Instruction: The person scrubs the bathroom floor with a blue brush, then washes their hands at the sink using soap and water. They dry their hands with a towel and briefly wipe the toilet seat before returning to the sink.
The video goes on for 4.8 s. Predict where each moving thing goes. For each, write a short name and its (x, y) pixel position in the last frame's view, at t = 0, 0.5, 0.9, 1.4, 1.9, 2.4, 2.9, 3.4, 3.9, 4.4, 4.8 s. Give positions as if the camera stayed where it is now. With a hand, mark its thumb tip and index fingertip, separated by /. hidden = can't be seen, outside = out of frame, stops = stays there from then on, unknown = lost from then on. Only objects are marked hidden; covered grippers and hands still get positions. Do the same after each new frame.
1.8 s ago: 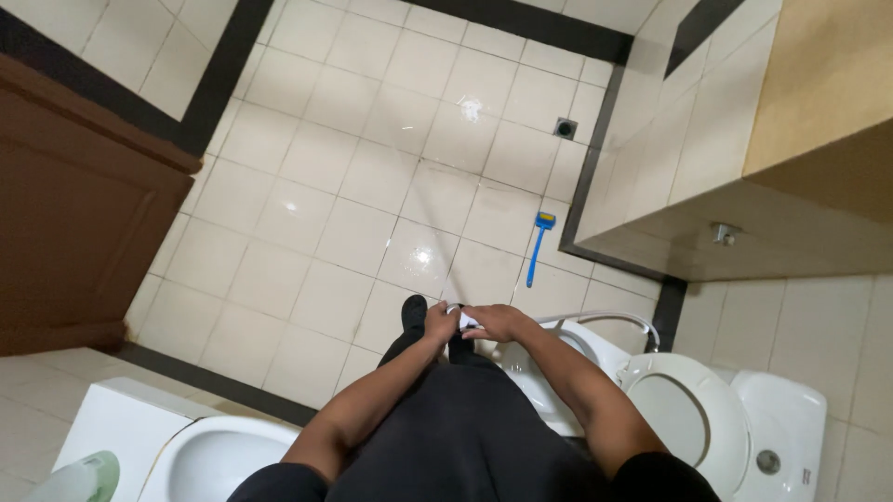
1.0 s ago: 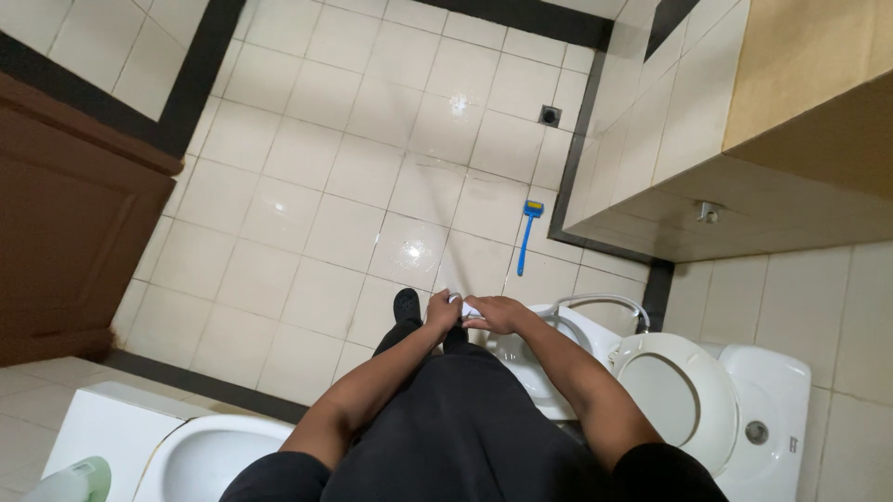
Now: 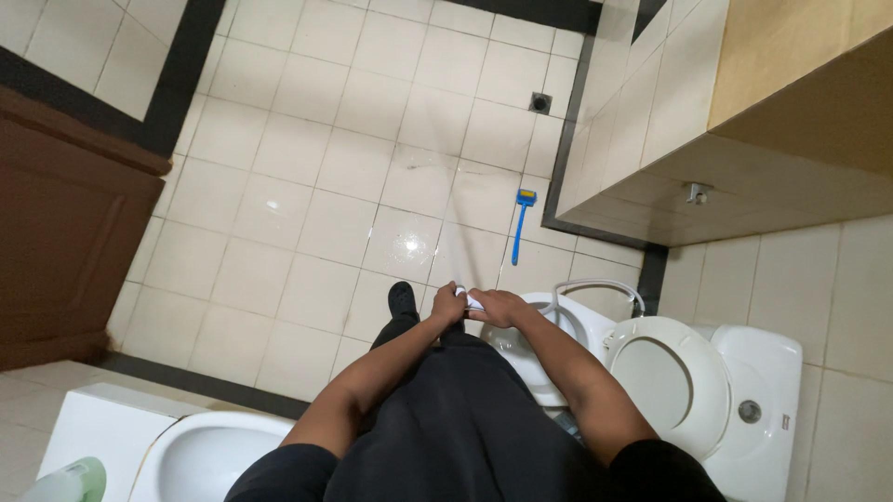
white handheld bidet sprayer: (470, 300) (454, 301) (461, 295) (477, 293) (461, 291) (439, 290) (456, 295) (453, 299) (436, 297) (419, 305) (440, 301)
left hand: (464, 291)/(453, 281) (445, 294)/(441, 295) (455, 289)/(449, 286) (471, 284)/(465, 283) (456, 283)/(449, 285) (433, 283)/(422, 280) (454, 287)/(446, 290) (450, 292)/(439, 292) (429, 292)/(412, 290) (412, 298)/(400, 299) (434, 292)/(425, 292)
right hand: (468, 316)/(473, 300) (455, 315)/(452, 301) (461, 308)/(463, 295) (474, 303)/(479, 291) (460, 301)/(461, 289) (440, 302)/(439, 289) (457, 305)/(458, 294) (451, 311)/(447, 299) (437, 308)/(425, 299) (414, 315)/(407, 306) (434, 309)/(430, 298)

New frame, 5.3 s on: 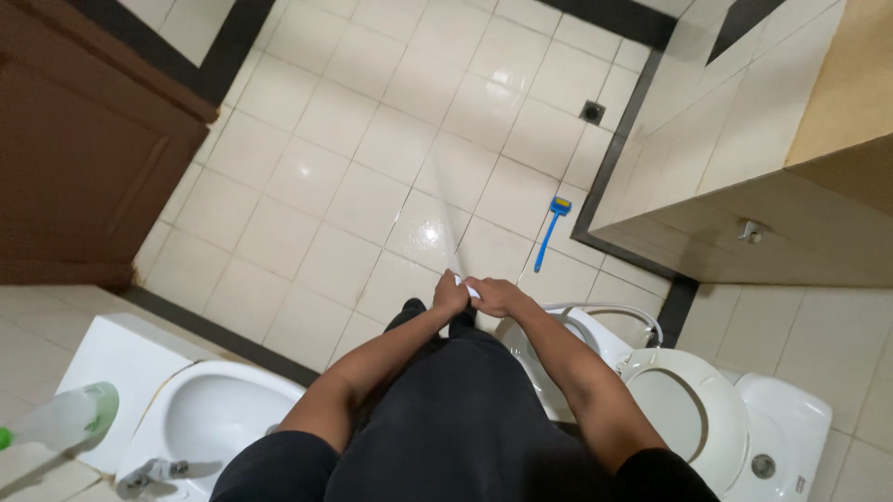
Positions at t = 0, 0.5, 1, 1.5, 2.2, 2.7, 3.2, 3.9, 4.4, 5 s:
white handheld bidet sprayer: (467, 287) (472, 284) (463, 286) (464, 288) (466, 294) (477, 292) (487, 290) (508, 289) (524, 298) (544, 300)
left hand: (462, 280)/(456, 276) (466, 281)/(449, 263) (461, 285)/(441, 266) (461, 288)/(439, 269) (461, 291)/(443, 271) (471, 289)/(458, 269) (482, 285)/(471, 263) (505, 288)/(498, 266) (520, 294)/(520, 273) (539, 296)/(544, 274)
right hand: (469, 299)/(465, 284) (475, 300)/(469, 285) (470, 304)/(461, 286) (470, 307)/(460, 283) (473, 311)/(463, 291) (481, 310)/(476, 289) (490, 306)/(490, 287) (506, 306)/(512, 291) (521, 313)/(528, 295) (537, 315)/(548, 294)

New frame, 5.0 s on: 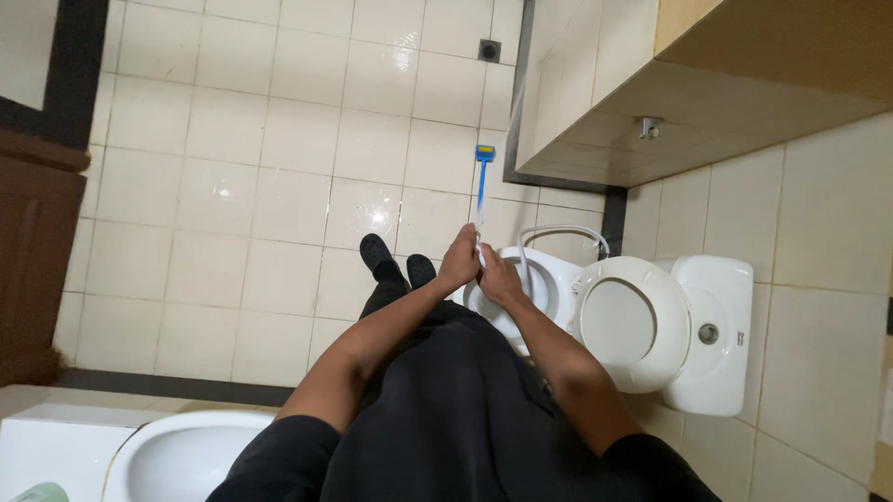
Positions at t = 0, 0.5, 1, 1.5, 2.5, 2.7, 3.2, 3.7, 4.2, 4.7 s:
white handheld bidet sprayer: (479, 251) (472, 258) (435, 254) (410, 256) (396, 260) (395, 261) (404, 261) (417, 256) (433, 255) (444, 255)
left hand: (474, 248)/(473, 226) (468, 253)/(459, 230) (435, 254)/(415, 234) (412, 258)/(388, 237) (403, 265)/(372, 245) (402, 266)/(370, 246) (409, 266)/(382, 245) (418, 260)/(395, 237) (432, 258)/(416, 233) (441, 257)/(429, 231)
right hand: (476, 268)/(481, 245) (468, 271)/(471, 250) (441, 270)/(432, 249) (417, 272)/(405, 251) (408, 273)/(390, 255) (407, 274)/(389, 257) (415, 276)/(399, 257) (419, 270)/(412, 250) (434, 268)/(431, 246) (444, 267)/(443, 246)

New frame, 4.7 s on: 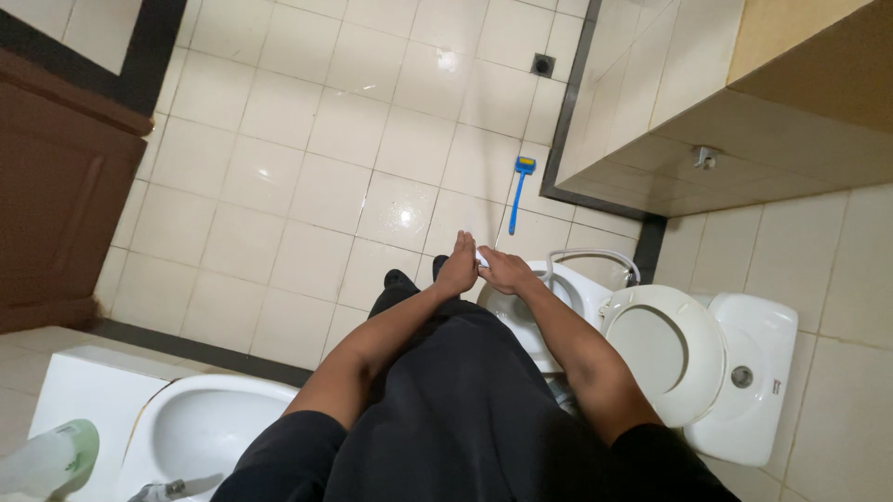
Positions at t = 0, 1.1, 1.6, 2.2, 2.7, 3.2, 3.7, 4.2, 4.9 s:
white handheld bidet sprayer: (480, 258) (497, 264) (474, 259) (457, 257) (478, 259) (479, 258) (481, 227) hidden hidden
left hand: (476, 260)/(468, 233) (487, 268)/(490, 238) (470, 262)/(463, 237) (454, 260)/(444, 236) (473, 260)/(466, 234) (472, 258)/(468, 230) (474, 225)/(478, 195) (482, 194)/(504, 163) (582, 189)/(610, 173)
right hand: (479, 270)/(480, 249) (493, 273)/(498, 260) (472, 272)/(476, 258) (456, 270)/(459, 255) (473, 270)/(477, 254) (473, 267)/(476, 248) (474, 235)/(480, 217) (482, 194)/(496, 179) (576, 183)/(595, 178)

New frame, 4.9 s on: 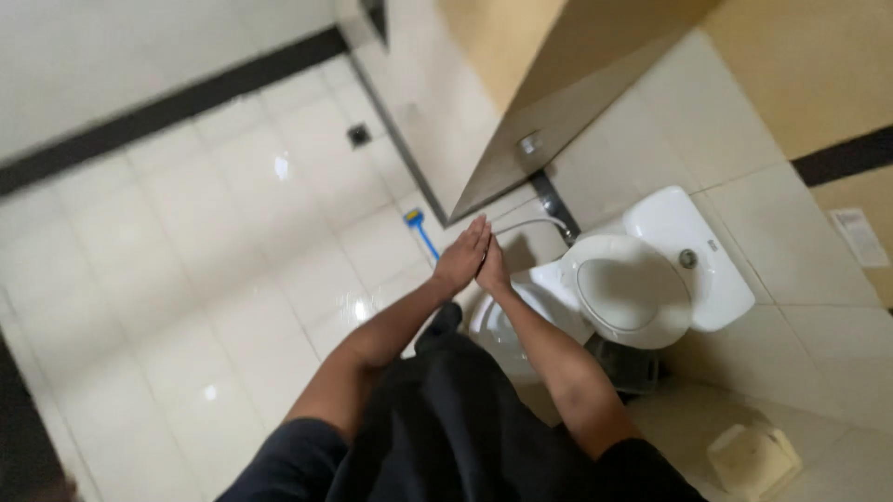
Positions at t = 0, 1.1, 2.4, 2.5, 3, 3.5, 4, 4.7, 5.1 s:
left hand: (478, 250)/(486, 223) (560, 135)/(574, 107) (549, 137)/(561, 119) (547, 138)/(560, 120) (534, 158)/(562, 113) (541, 216)/(561, 206) (543, 314)/(572, 313) outside outside
right hand: (470, 245)/(478, 228) (553, 130)/(556, 113) (540, 127)/(550, 114) (540, 129)/(548, 117) (519, 179)/(554, 156) (535, 211)/(550, 200) (545, 318)/(561, 318) outside outside

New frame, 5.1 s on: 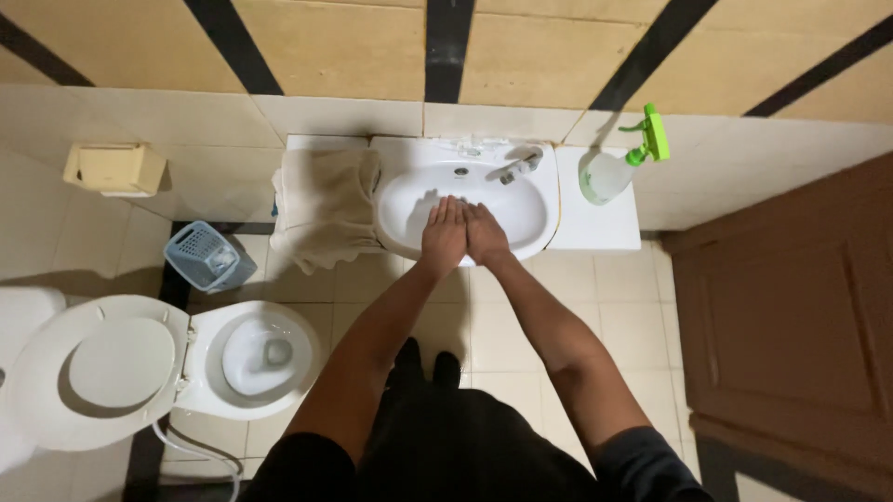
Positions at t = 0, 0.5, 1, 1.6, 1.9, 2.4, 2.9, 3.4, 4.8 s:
left hand: (459, 225)/(456, 200) (493, 192)/(492, 167) (499, 185)/(495, 160) (496, 189)/(491, 164) (498, 188)/(495, 166) (490, 198)/(479, 175) (478, 209)/(478, 205) (478, 199)/(486, 209) (505, 211)/(511, 193)
right hand: (463, 232)/(463, 203) (497, 193)/(497, 167) (504, 188)/(502, 151) (501, 185)/(500, 157) (506, 184)/(510, 157) (510, 200)/(509, 183) (484, 208)/(482, 189) (485, 198)/(481, 199) (475, 210)/(472, 182)

